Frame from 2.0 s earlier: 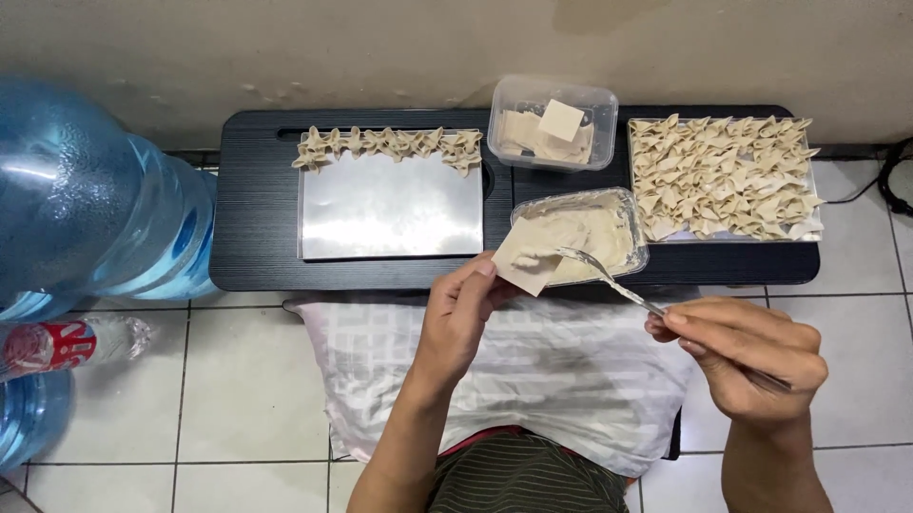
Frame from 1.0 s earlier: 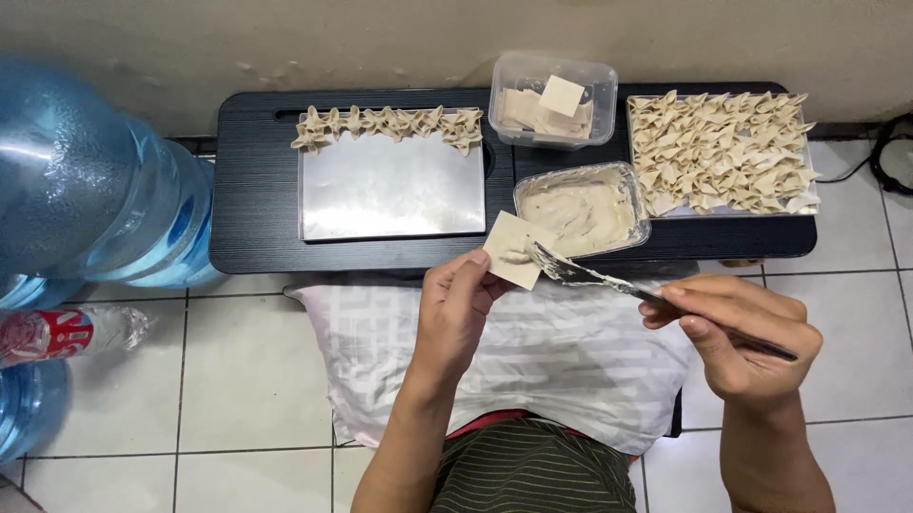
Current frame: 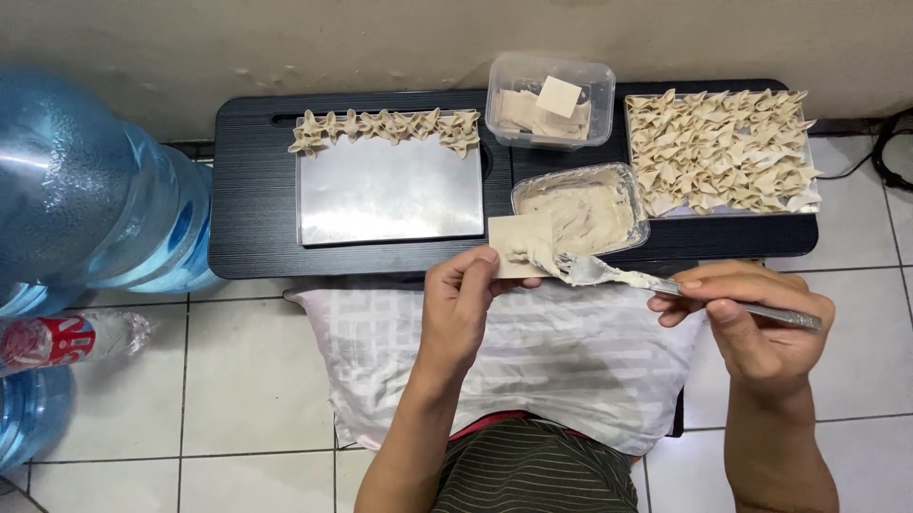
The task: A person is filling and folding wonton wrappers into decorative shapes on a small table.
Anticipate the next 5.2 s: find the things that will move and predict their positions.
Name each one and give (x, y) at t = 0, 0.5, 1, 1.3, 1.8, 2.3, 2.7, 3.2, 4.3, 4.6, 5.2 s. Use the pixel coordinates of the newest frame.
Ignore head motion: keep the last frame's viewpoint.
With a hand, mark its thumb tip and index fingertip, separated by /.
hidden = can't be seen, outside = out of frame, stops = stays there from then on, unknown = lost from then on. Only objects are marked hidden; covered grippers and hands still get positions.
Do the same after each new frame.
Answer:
metal fork: (673, 288) (667, 299) (666, 302) (679, 306) (667, 313) (690, 311) (699, 316) (693, 310) (651, 274) (649, 279) (658, 270)
square wonton wrapper: (521, 247) (514, 247) (529, 254) (533, 265) (534, 256) (546, 251) (547, 250) (543, 245) (525, 225) (518, 232) (512, 227)
left hand: (493, 258)/(521, 270) (490, 271)/(515, 278) (506, 269)/(545, 272) (515, 273)/(531, 303) (511, 269)/(533, 296) (525, 264)/(558, 271) (523, 259)/(542, 283) (518, 253)/(535, 281) (510, 250)/(545, 246) (490, 240)/(524, 236) (496, 239)/(517, 207)
right hand: (710, 305)/(693, 289) (688, 319)/(684, 294) (684, 337)/(685, 319) (709, 325)/(703, 310) (694, 338)/(687, 324) (717, 338)/(704, 318) (723, 342)/(713, 323) (713, 334)/(705, 317) (673, 300)/(669, 273) (674, 301)/(667, 287) (683, 287)/(679, 265)

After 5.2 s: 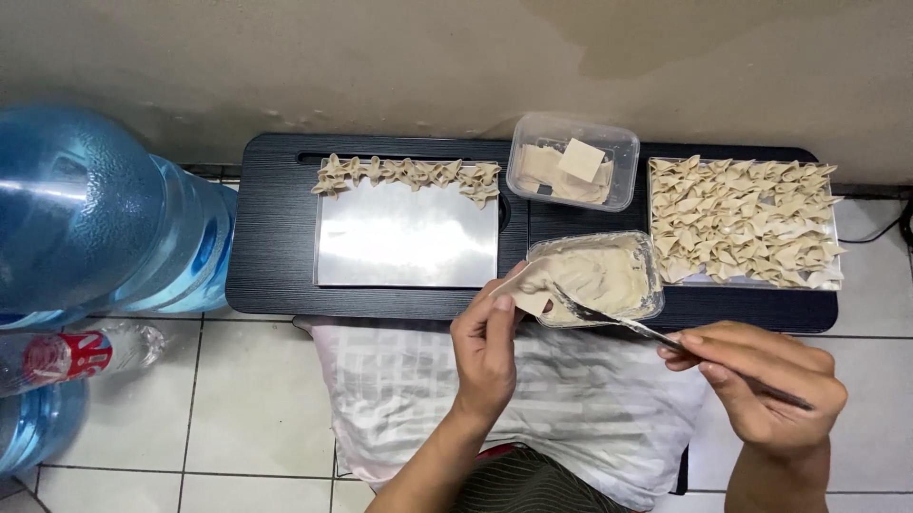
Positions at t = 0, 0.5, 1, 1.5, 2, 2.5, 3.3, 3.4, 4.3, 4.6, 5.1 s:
metal fork: (671, 343) (669, 340) (685, 349) (674, 347) (690, 343) (708, 340) (654, 303) (650, 304) (661, 315) stops
square wonton wrapper: (526, 289) (528, 293) (523, 292) (538, 294) (526, 288) (524, 283) (525, 278) (528, 279) (560, 296) stops
left hand: (510, 301)/(533, 269) (504, 298)/(512, 329) (501, 300)/(502, 334) (516, 307)/(536, 316) (497, 297)/(522, 299) (495, 291)/(520, 302) (497, 287)/(517, 299) (500, 286)/(516, 309) (530, 300)/(551, 322) (524, 300)/(548, 323) (529, 304)/(549, 331)
right hand: (695, 364)/(692, 341) (695, 361)/(690, 344) (698, 376)/(698, 361) (692, 373)/(686, 353) (719, 369)/(712, 354) (764, 368)/(748, 351) (668, 319)/(656, 299) (665, 325)/(648, 302) (576, 322)/(595, 280) (571, 322)/(584, 286) (573, 320)/(586, 286)

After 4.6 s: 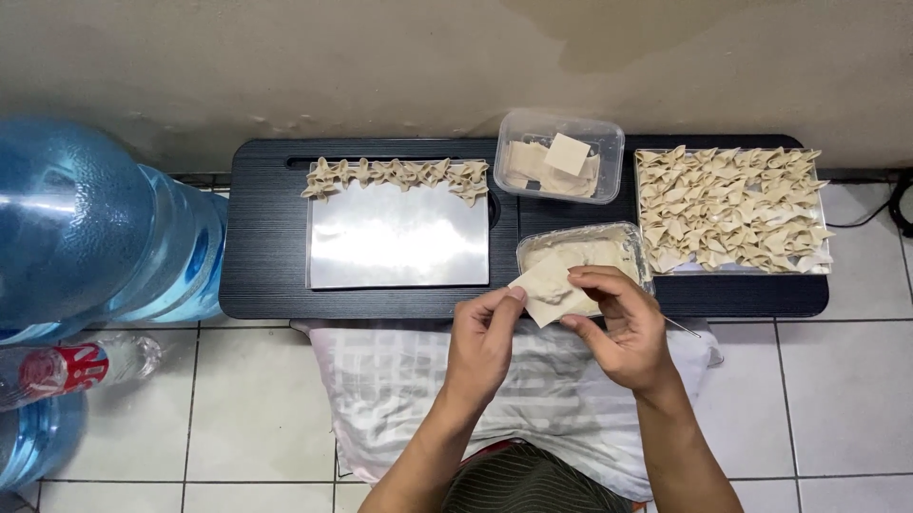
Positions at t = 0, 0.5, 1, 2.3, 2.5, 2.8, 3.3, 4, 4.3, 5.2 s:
square wonton wrapper: (548, 289) (552, 293) (552, 295) (558, 301) (557, 301) (556, 303) (554, 304) stops
left hand: (514, 296)/(538, 318) (518, 300)/(539, 326) (523, 301)/(534, 339) (538, 323)/(543, 287) (539, 324)/(542, 286) (545, 330)/(536, 279) (540, 329)/(529, 284) (538, 318)/(525, 288) (541, 321)/(528, 293) (542, 320)/(531, 299)
right hand: (561, 317)/(573, 280) (563, 314)/(574, 280) (567, 314)/(577, 280) (581, 311)/(582, 281) (578, 312)/(580, 281) (574, 315)/(580, 285) (572, 315)/(579, 286) (564, 319)/(573, 290) stops

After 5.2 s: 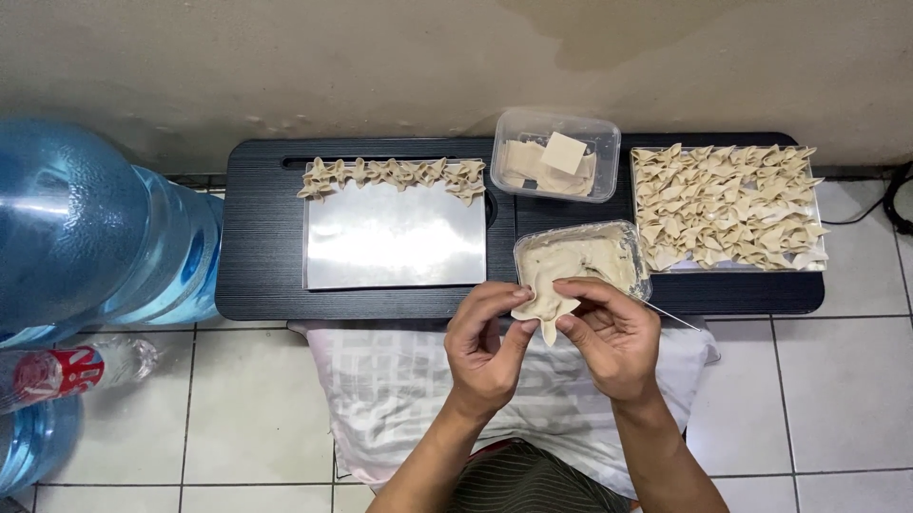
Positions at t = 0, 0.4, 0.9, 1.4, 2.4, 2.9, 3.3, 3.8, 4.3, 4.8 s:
right hand: (555, 318)/(560, 289) (552, 317)/(563, 289) (553, 323)/(568, 292) (552, 320)/(564, 299) (552, 324)/(572, 300) stops

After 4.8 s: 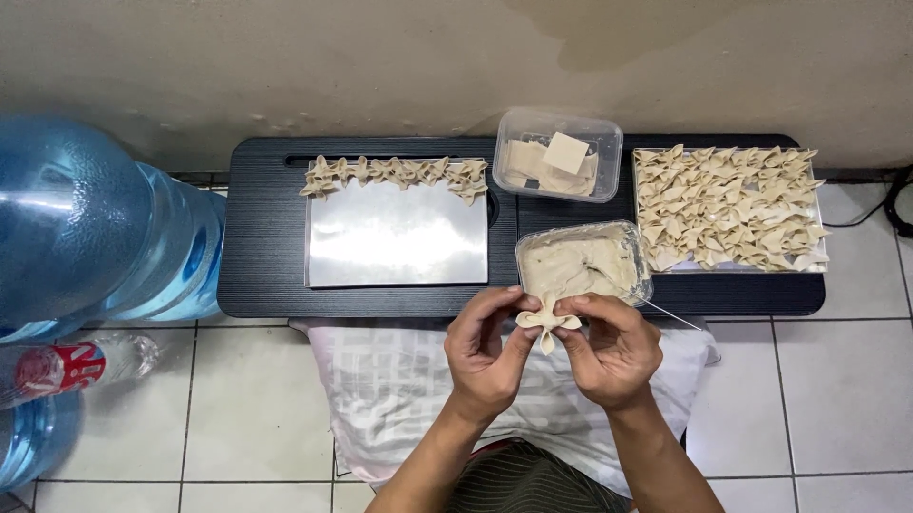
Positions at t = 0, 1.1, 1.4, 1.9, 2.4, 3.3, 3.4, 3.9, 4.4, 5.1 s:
metal fork: (643, 301) (643, 301) (643, 301) (654, 285) (682, 277) (704, 262) (703, 261) (713, 254) (726, 252) (754, 257)
square wonton wrapper: (548, 319) (522, 295) (507, 289) (523, 283) (549, 279) stops
left hand: (541, 324)/(522, 294) (515, 299)/(511, 288) (497, 301)/(494, 282) (514, 287)/(509, 275) (537, 291)/(537, 273) stops
right hand: (554, 326)/(576, 302) (585, 305)/(616, 273) (653, 298)/(666, 267) (656, 289)/(651, 288) (696, 286)/(686, 270) (724, 270)/(715, 258) (727, 267)/(716, 256) (729, 263)/(721, 250) (740, 261)/(733, 250) (788, 267)/(782, 254)

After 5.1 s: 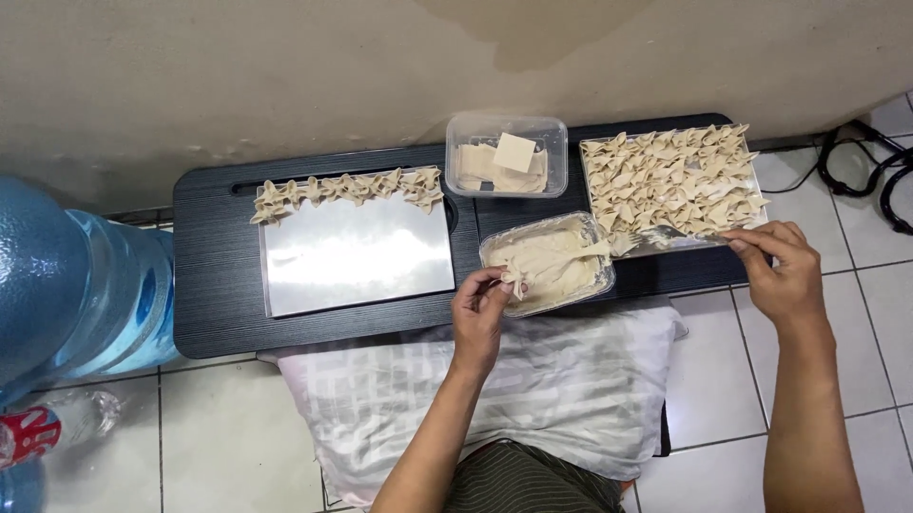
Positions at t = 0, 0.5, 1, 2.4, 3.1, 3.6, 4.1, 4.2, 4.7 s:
metal fork: (699, 239) (672, 298) (636, 322) (630, 323) (623, 334) (631, 339) (619, 346) (624, 351) (638, 348)
square wonton wrapper: (515, 276) (517, 297) (489, 323) (478, 333) stops
left hand: (508, 289)/(505, 272) (507, 309)/(502, 291) (483, 333)/(476, 319) (472, 346)/(466, 326) (465, 342)/(455, 323) stops
right hand: (733, 244)/(726, 232) (699, 295)/(693, 280) (675, 305)/(668, 305) (668, 304)/(664, 308) (665, 319)/(656, 320) (672, 317)/(668, 324) (662, 328)/(654, 329) (669, 333)/(661, 334) (681, 323)/(678, 328)

